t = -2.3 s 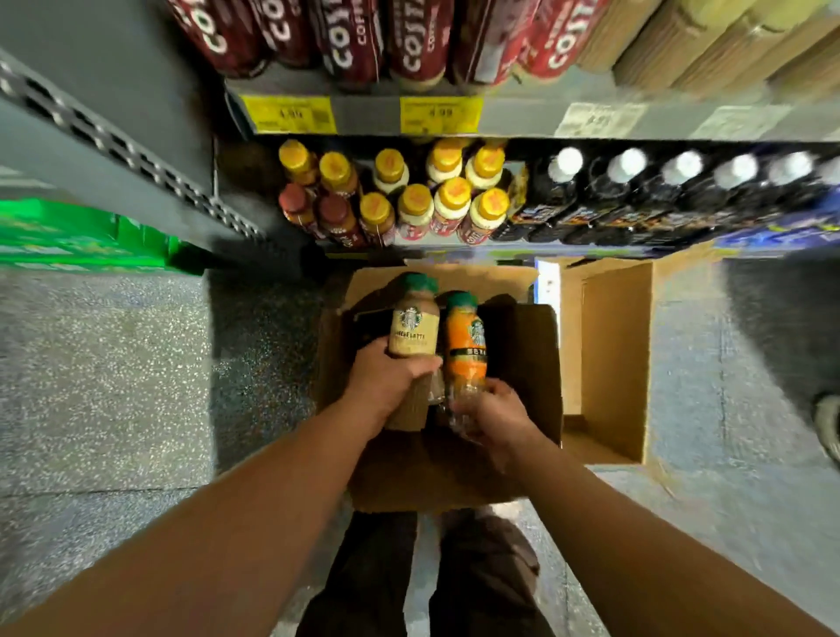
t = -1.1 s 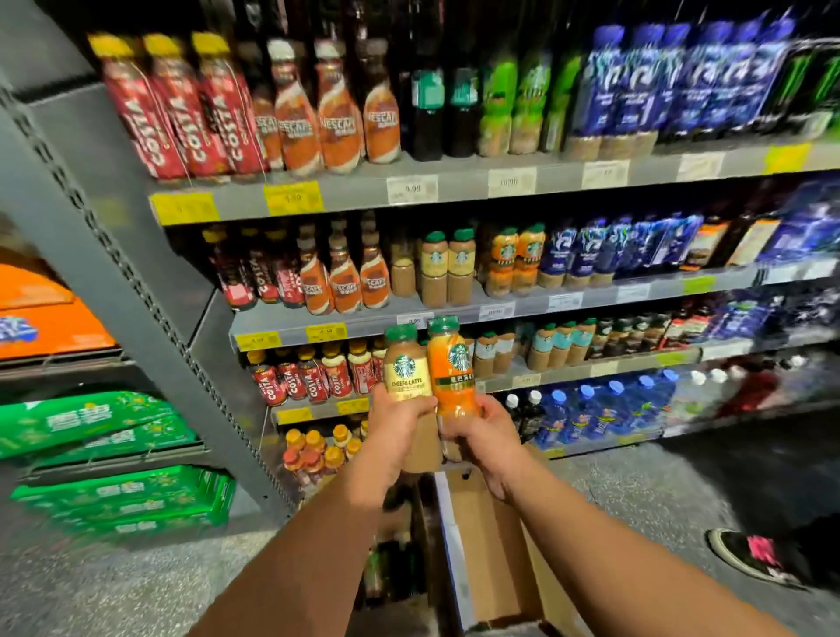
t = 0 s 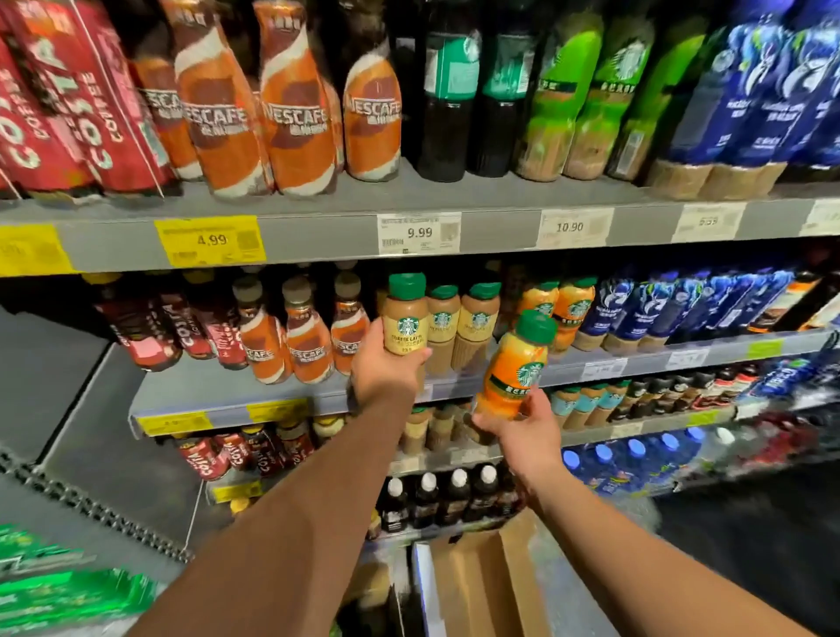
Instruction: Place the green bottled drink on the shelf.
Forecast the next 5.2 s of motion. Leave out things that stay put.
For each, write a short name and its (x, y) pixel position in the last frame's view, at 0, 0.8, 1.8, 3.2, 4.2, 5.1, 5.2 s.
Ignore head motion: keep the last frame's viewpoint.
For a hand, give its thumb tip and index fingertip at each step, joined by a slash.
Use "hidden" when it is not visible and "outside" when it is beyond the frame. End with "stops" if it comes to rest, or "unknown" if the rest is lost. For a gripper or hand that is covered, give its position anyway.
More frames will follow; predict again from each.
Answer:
beige Starbucks latte bottle: (406, 328) (402, 332) (389, 326) stops
orange Starbucks bottle: (514, 372) (520, 318) (504, 315) (506, 328) stops
left hand: (431, 348)/(402, 323) (421, 335)/(397, 318) (397, 360)/(374, 345) outside outside outside outside
right hand: (472, 419)/(497, 391) (487, 350)/(512, 337) (481, 344)/(505, 335) outside outside outside outside

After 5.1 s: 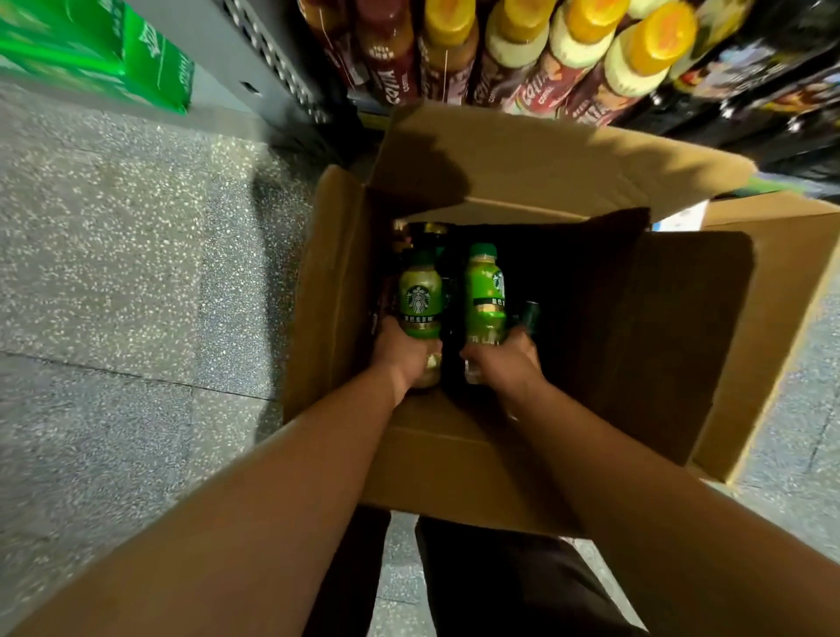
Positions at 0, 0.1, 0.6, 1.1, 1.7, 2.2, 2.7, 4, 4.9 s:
light green Starbucks bottle: (420, 315) (430, 308) (443, 329) hidden hidden hidden hidden hidden hidden
light green Starbucks bottle: (484, 313) (499, 315) (613, 344) hidden hidden hidden hidden hidden hidden
left hand: (442, 346)/(410, 323) (453, 347)/(421, 321) (560, 445)/(450, 320) unknown
right hand: (457, 350)/(493, 335) (468, 362)/(512, 340) (469, 479)/(515, 383) unknown

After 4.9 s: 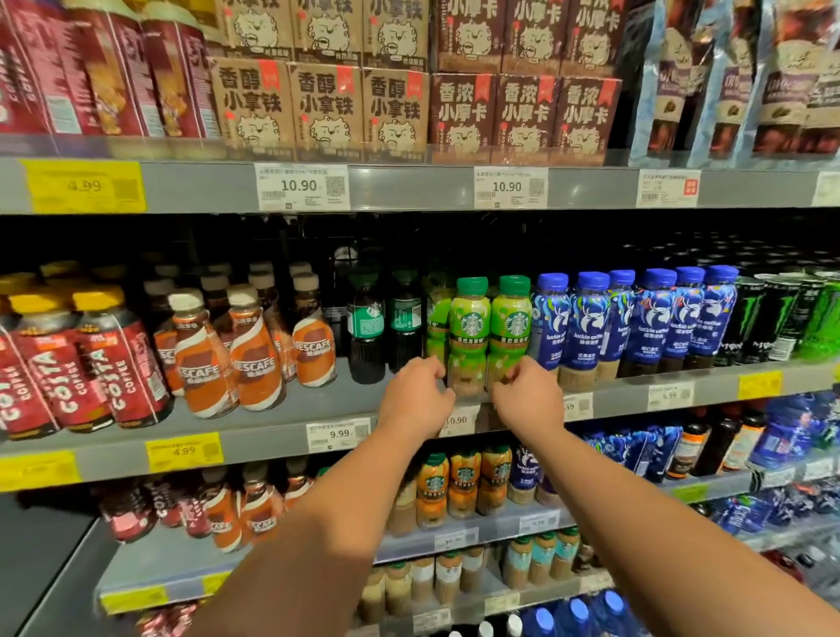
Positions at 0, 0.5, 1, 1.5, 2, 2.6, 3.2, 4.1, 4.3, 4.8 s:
left hand: (448, 385)/(443, 372) (373, 489)/(367, 482) outside outside outside outside outside outside outside outside
right hand: (501, 386)/(509, 382) (417, 496)/(421, 482) outside outside outside outside outside outside outside outside

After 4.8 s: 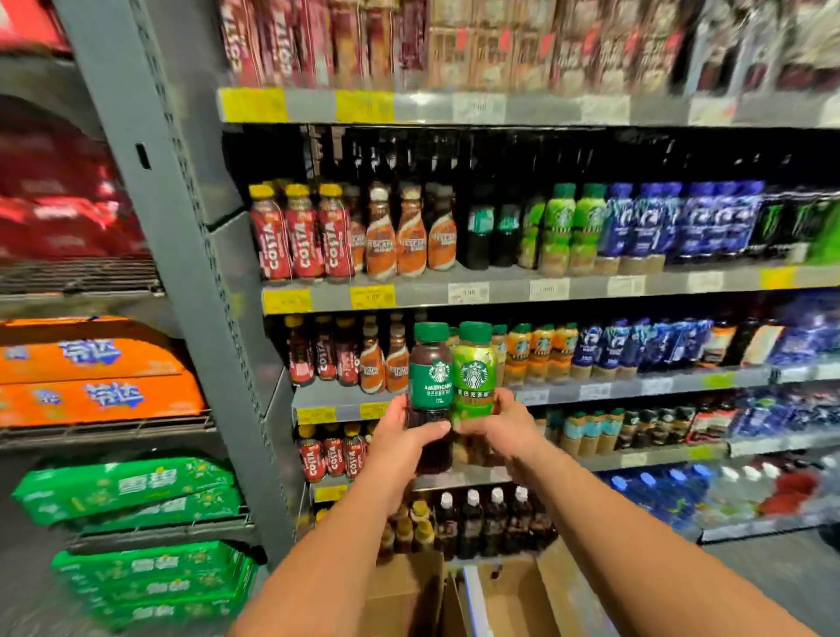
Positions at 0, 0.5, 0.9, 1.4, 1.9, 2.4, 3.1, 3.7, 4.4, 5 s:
light green Starbucks bottle: (474, 387) (508, 298) (519, 235) (531, 214) (528, 225) (530, 226) (535, 225) (535, 225) (535, 225) hidden
dark green Starbucks Americano bottle: (430, 394) (467, 300) (482, 236) (503, 215) (500, 229) (501, 230) (507, 225) (505, 223) (505, 223) hidden
left hand: (450, 425)/(433, 394) (485, 332)/(468, 307) (495, 265)/(482, 245) (518, 237)/(499, 219) (508, 255)/(496, 238) (507, 253)/(488, 239) (515, 251)/(497, 245) (444, 302)/(444, 296) (423, 497)/(420, 496) (385, 590)/(392, 595)
right hand: (451, 433)/(469, 403) (485, 340)/(500, 315) (497, 271)/(514, 253) (516, 237)/(531, 222) (517, 243)/(534, 237) (521, 250)/(542, 241) (532, 257)/(547, 251) (496, 317)/(498, 314) (468, 485)/(470, 479) (440, 585)/(450, 580)

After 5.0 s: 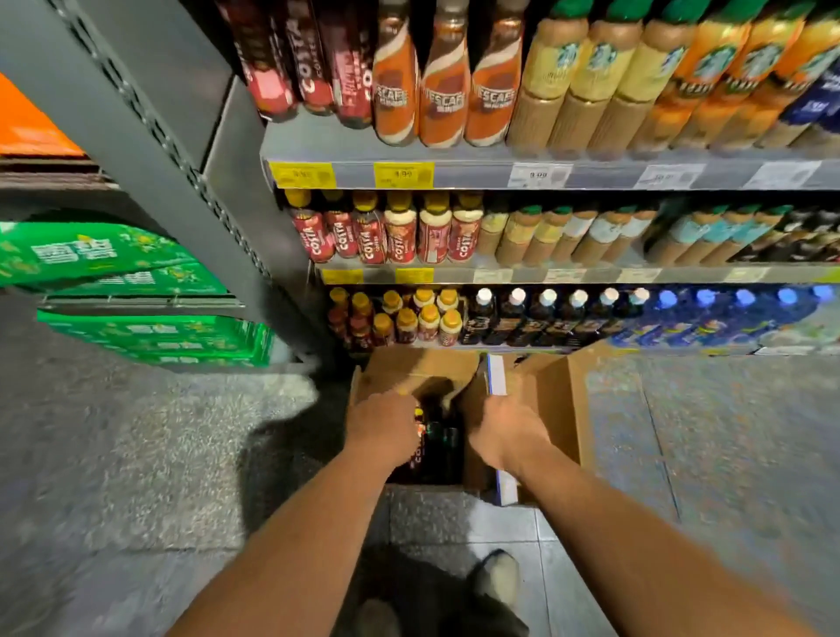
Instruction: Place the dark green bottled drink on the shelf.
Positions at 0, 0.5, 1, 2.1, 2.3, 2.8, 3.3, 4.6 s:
dark green Starbucks Americano bottle: hidden (434, 438) (434, 438) (431, 438) (418, 439) (404, 418) (426, 393) hidden
dark green Starbucks Americano bottle: hidden (450, 439) (450, 439) (442, 442) (432, 443) (432, 420) (485, 411) hidden
left hand: (403, 419)/(412, 422) (420, 438)/(421, 431) (424, 453)/(425, 453) (428, 450)/(425, 441) (418, 455)/(415, 444) (412, 448)/(421, 425) (448, 423)/(459, 400) unknown
right hand: (475, 426)/(486, 415) (439, 444)/(452, 438) (444, 458)/(459, 453) (431, 462)/(437, 447) (422, 467)/(426, 447) (421, 448)/(415, 420) (469, 462)/(443, 390) outside

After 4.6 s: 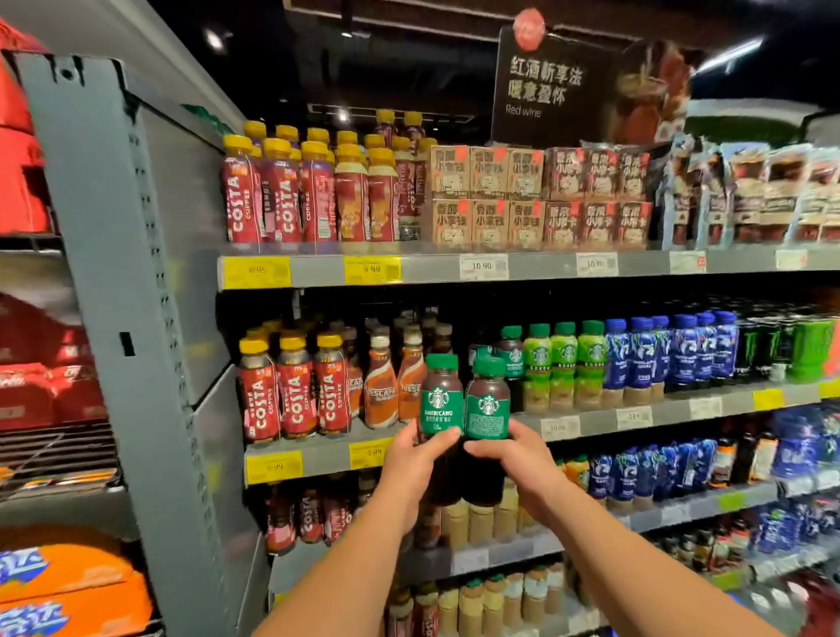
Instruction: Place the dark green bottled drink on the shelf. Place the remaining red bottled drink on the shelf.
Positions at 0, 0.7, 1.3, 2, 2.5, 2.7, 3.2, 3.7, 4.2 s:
dark green Starbucks Americano bottle: (442, 426) (459, 366) (452, 372) (455, 372) (455, 371) (455, 371) (455, 371) hidden hidden
dark green Starbucks Americano bottle: (486, 428) (491, 363) (482, 369) (484, 369) (483, 369) (483, 369) (483, 369) hidden hidden
left hand: (460, 430)/(453, 415) (476, 374)/(456, 358) (465, 383)/(444, 368) (463, 384)/(439, 371) (438, 399)/(435, 401) (430, 437)/(423, 437) (433, 574)/(421, 576) outside outside
right hand: (461, 451)/(466, 425) (478, 386)/(486, 364) (471, 388)/(484, 371) (477, 385)/(493, 379) (478, 409)/(482, 409) (468, 448)/(474, 442) (474, 572)/(479, 560) outside outside

